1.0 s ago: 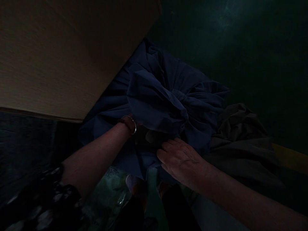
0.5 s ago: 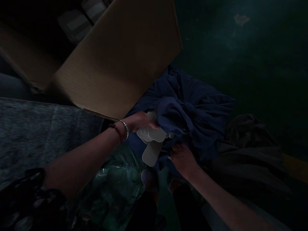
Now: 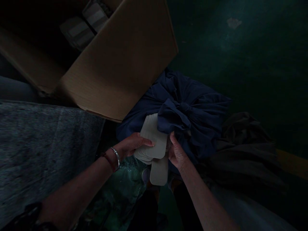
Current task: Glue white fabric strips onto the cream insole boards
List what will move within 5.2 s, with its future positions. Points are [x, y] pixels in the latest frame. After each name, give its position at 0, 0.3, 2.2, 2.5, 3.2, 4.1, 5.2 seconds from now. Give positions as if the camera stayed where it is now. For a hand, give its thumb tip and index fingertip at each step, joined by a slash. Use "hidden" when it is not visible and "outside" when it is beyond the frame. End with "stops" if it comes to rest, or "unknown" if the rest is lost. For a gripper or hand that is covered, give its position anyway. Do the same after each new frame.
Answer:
stack of cream insole boards: [153, 139] [151, 163] hidden hidden hidden hidden hidden
left hand: [156, 145]/[156, 142] [151, 185]/[152, 175] unknown
right hand: [170, 132]/[160, 134] [160, 158]/[155, 154] unknown

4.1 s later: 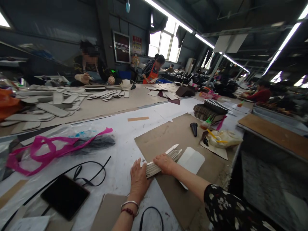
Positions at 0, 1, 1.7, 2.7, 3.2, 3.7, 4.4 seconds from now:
stack of cream insole boards: [159, 164] [162, 162] [166, 151] stops
yellow-handled glue brush: [216, 139] [216, 139] [216, 139] [224, 137] [232, 136] [236, 141] hidden
left hand: [149, 178]/[146, 164] [151, 172]/[151, 162] [169, 166]/[164, 156] [190, 211]/[179, 200] [193, 208]/[181, 200] [197, 209]/[186, 201] [190, 186]/[184, 174]
right hand: [160, 172]/[154, 163] [176, 159]/[166, 144] [180, 150]/[174, 143] [221, 138]/[220, 139] [231, 138]/[228, 138] [234, 137]/[233, 139] unknown

